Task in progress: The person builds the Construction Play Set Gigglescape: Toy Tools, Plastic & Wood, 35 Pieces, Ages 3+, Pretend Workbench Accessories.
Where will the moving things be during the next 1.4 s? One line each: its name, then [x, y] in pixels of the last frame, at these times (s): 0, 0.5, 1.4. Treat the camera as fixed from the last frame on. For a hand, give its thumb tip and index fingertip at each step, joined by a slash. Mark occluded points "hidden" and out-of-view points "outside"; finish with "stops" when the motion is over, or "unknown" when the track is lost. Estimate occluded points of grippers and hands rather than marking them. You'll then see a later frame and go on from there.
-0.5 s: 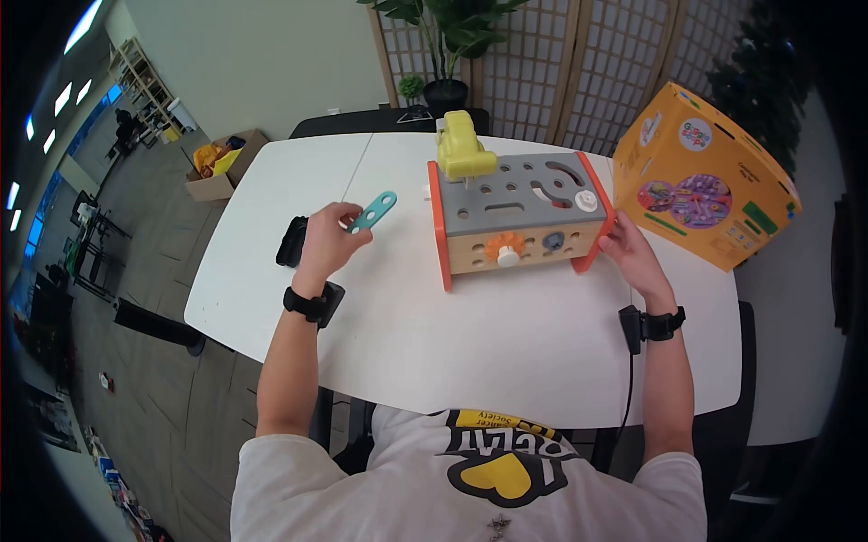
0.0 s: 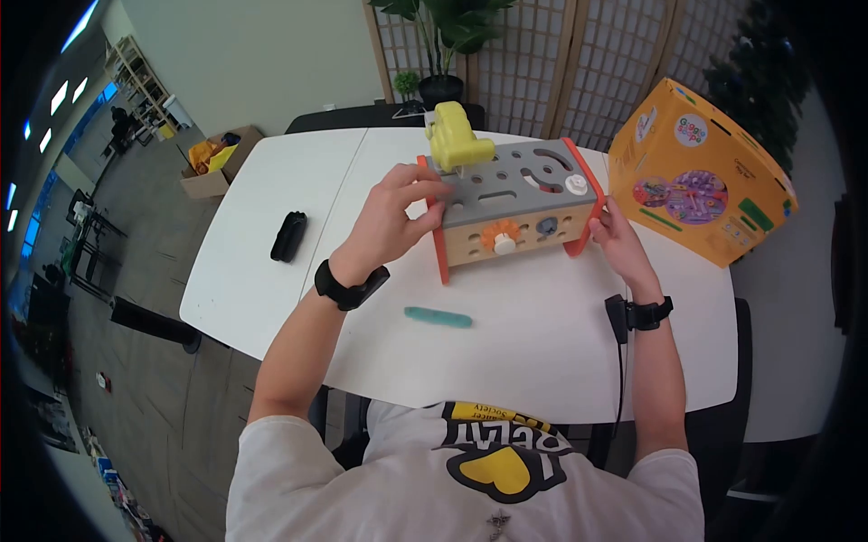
teal three-hole plastic strip: [438, 317] [440, 392] [459, 201]
left hand: [428, 206]/[438, 185] [416, 414]/[431, 380] [437, 214]/[446, 182]
right hand: [591, 218]/[587, 201] [580, 231]/[586, 208] [591, 216]/[590, 215]

